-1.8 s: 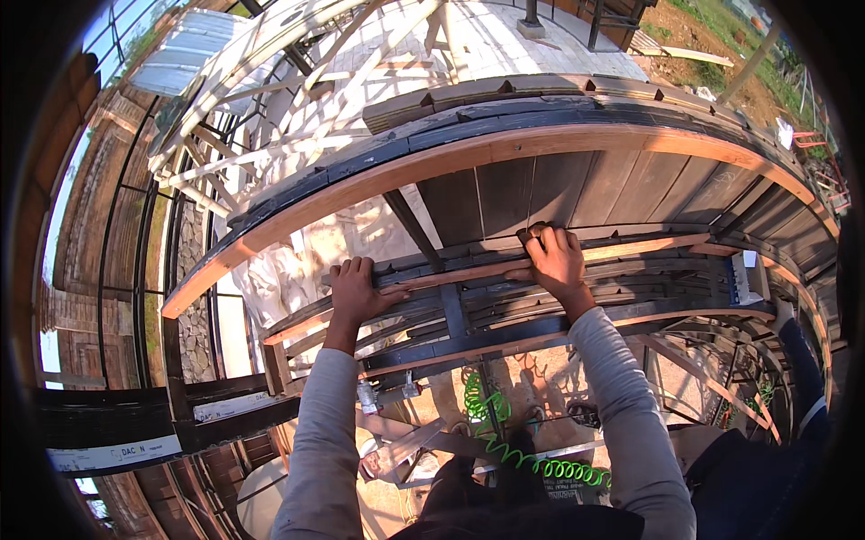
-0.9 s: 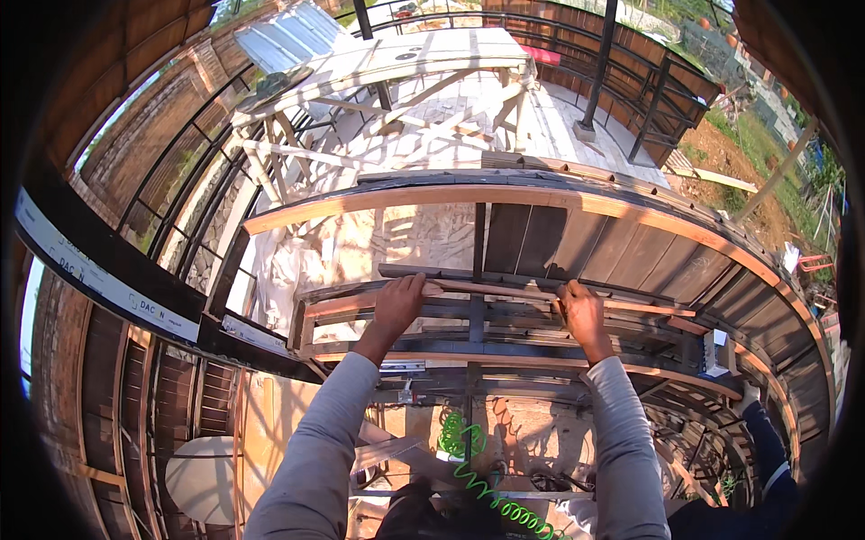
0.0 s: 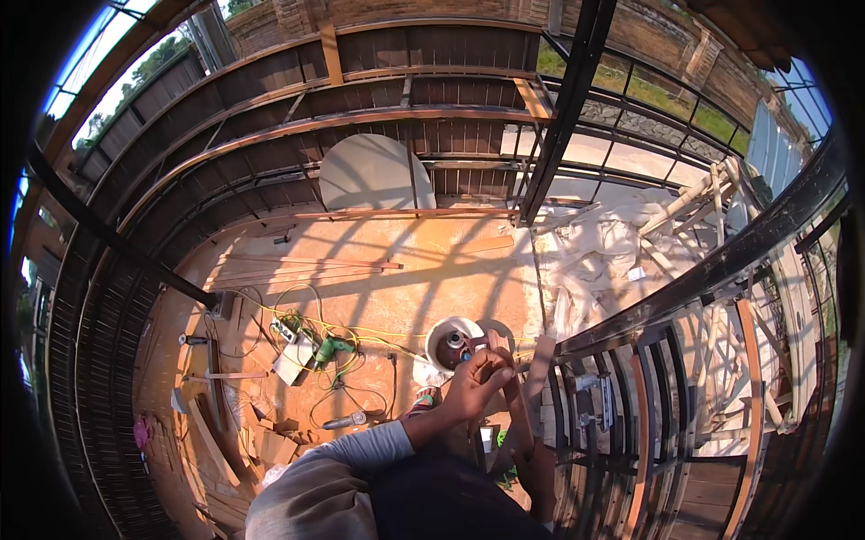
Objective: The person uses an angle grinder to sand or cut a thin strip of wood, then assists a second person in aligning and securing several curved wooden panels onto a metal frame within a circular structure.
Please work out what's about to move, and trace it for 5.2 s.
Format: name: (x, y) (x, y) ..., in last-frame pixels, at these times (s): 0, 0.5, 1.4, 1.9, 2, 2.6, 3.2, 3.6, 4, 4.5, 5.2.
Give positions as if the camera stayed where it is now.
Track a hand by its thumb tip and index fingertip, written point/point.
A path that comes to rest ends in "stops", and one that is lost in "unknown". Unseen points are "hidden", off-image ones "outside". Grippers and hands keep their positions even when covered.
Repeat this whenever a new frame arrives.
short wooden strip: (478, 381) (386, 347) (314, 295) (310, 250) (303, 240) (240, 236) (215, 225) (226, 224) (249, 236) (259, 293) (267, 307)
medium-length wooden strip: (515, 398) (424, 341) (323, 281) (319, 239) (319, 228) (255, 224) (234, 212) (247, 210) (266, 223) (278, 277) (281, 289)
left hand: (511, 372)/(507, 367) (359, 292)/(368, 290) (247, 250)/(250, 252) (168, 165)/(156, 166) (162, 157)/(153, 153) (133, 167)/(123, 161) (175, 221)/(168, 234) (199, 231)/(197, 245) (250, 247)/(260, 255) (266, 255)/(269, 256) (271, 269)/(274, 268)
right hand: (511, 451)/(528, 443) (418, 366)/(429, 352) (346, 258)/(330, 247) (321, 219)/(322, 214) (313, 212)/(316, 206) (243, 207)/(243, 204) (200, 197)/(203, 205) (217, 208)/(222, 209) (235, 219)/(238, 225) (257, 274)/(264, 281) (278, 276)/(279, 277)

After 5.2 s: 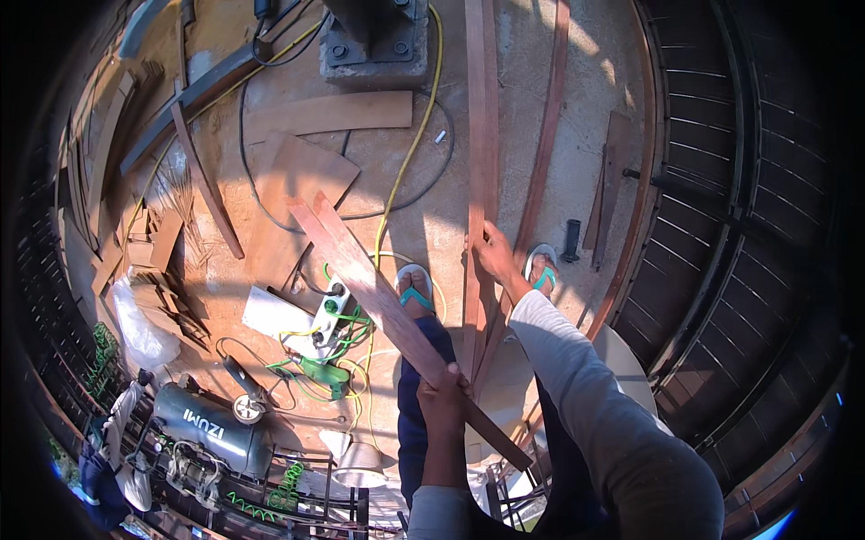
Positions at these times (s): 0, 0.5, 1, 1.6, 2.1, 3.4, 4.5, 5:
short wooden strip: (365, 270) (484, 218) (527, 121) (527, 121) (527, 121) (555, 84) (635, 183) (635, 183)
medium-length wooden strip: (409, 337) (475, 287) (506, 147) (506, 147) (506, 147) (506, 147) (517, 174) (526, 185)
long thin wooden strip: (489, 175) (643, 168) (757, 275) (678, 240) (556, 188) (550, 120) stops
left hand: (454, 365)/(453, 372) (507, 337)/(501, 341) (508, 261)/(483, 241) (437, 398)/(443, 391) (473, 407)/(471, 399) (436, 282)/(422, 273) (467, 502)/(478, 483) (452, 497)/(465, 479)
right hand: (470, 236)/(469, 229) (644, 216)/(605, 213) (774, 329)/(724, 269) (692, 272)/(671, 251) (557, 251)/(570, 248) (525, 119)/(540, 112) (511, 219)/(524, 208) (520, 235)/(534, 221)

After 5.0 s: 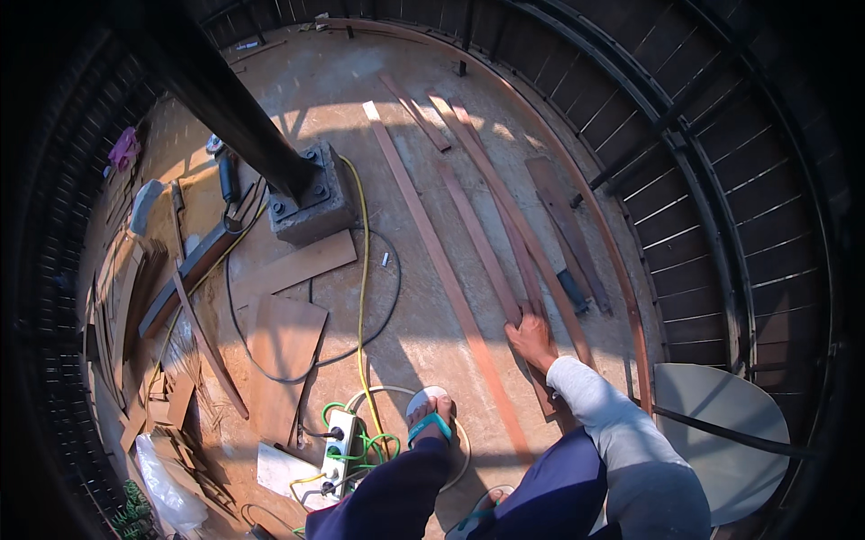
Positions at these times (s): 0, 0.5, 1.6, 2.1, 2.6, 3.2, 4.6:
short wooden strip: (415, 112) (415, 112) (390, 69) (372, 24) (376, 40) (398, 100) (406, 124)
medium-length wooden strip: (496, 277) (487, 270) hidden (474, 277) stops
left hand: outside outside (201, 35)/(120, 41) (200, 36)/(118, 47) (176, 69)/(126, 81) (158, 74)/(145, 81) (193, 62)/(107, 78)
right hand: (512, 324)/(520, 306) (497, 313)/(507, 295) (439, 143)/(437, 132) (414, 71)/(403, 72) (375, 91)/(389, 86) (403, 136)/(418, 130) (513, 396)/(515, 388)

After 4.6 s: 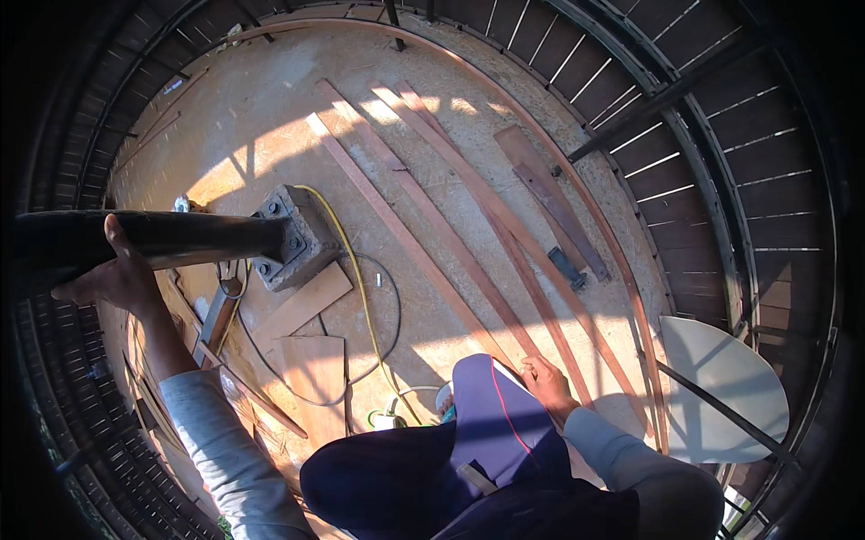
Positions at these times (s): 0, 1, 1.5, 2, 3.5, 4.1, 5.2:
long reddish wooden strip: (439, 281) (439, 281) (439, 281) (488, 324) (644, 486) hidden outside
left hand: (116, 211)/(58, 290) (533, 490)/(559, 451) (520, 509)/(541, 473) (514, 518)/(533, 481) outside unknown
right hand: (526, 370)/(526, 362) (539, 425)/(550, 418) (530, 430)/(541, 422) (530, 370)/(534, 360) outside/(705, 529) unknown

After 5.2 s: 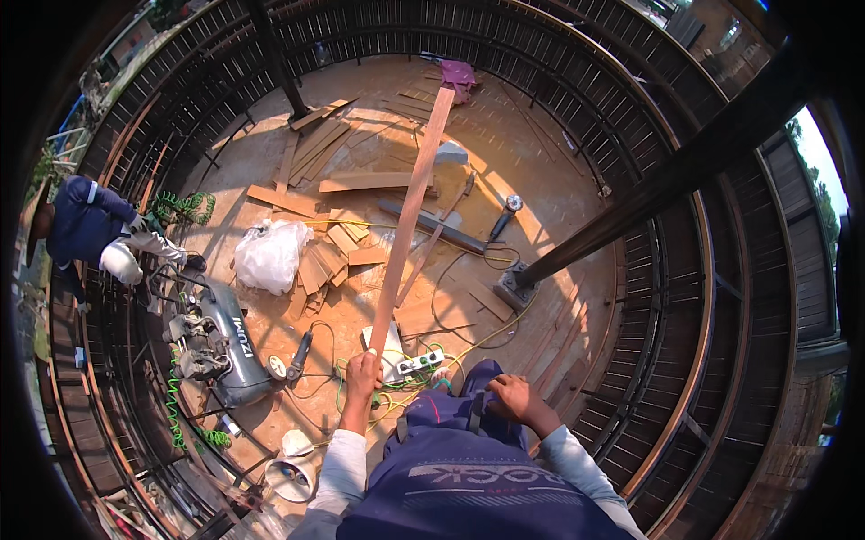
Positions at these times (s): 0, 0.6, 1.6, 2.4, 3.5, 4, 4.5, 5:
long reddish wooden strip: (385, 308) (418, 212) (417, 200) (434, 220) (435, 230) (435, 230) (421, 250) (421, 260)
narrow brown wooden slat: (424, 254) (424, 254) (428, 253) (557, 221) (504, 208) stops
angle grinder with saw blade: (504, 217) (504, 217) (504, 217) (504, 217) (497, 195) (478, 189) (472, 203) (466, 212)
left hand: (370, 351)/(379, 367) (406, 277)/(407, 294) (409, 225)/(412, 236) (442, 219)/(441, 230) (491, 226)/(490, 224) (487, 222)/(488, 227) (455, 229)/(440, 229) (426, 248)/(426, 249)
right hand: (490, 403)/(488, 388) (472, 273)/(465, 265) (427, 260)/(425, 259) (557, 234)/(567, 241) (486, 212)/(494, 205) (490, 184)/(473, 190) (473, 209)/(475, 204) (472, 219)/(474, 216)

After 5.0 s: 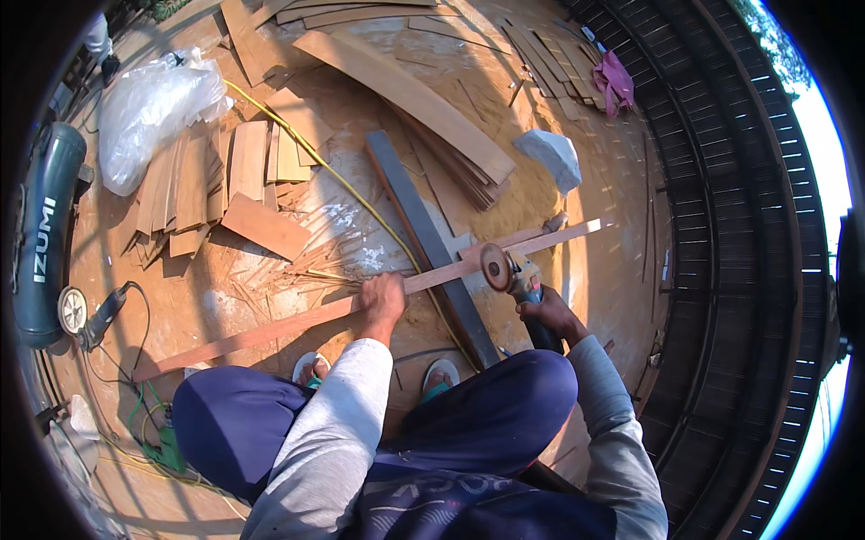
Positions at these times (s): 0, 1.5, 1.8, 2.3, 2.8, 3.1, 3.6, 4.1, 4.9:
long reddish wooden strip: (372, 298) (356, 306) (319, 319) (339, 309) (324, 312) (328, 279) (322, 213) (38, 267) hidden
angle grinder with saw blade: (522, 288) (524, 282) (556, 290) (552, 309) (553, 313) (559, 307) (559, 307) hidden hidden
left hand: (394, 286)/(394, 286) (398, 291)/(398, 290) (396, 293)/(395, 288) (390, 293)/(385, 286) (404, 282)/(399, 277) (434, 228)/(430, 208) (437, 142)/(419, 121) unknown
right hand: (518, 307)/(521, 299) (541, 282)/(523, 293) (575, 303)/(542, 296) (554, 317)/(530, 305) (539, 334)/(529, 333) (538, 321)/(534, 321) (528, 285)/(526, 282) (534, 235)/(526, 225) (472, 157)/(466, 180)

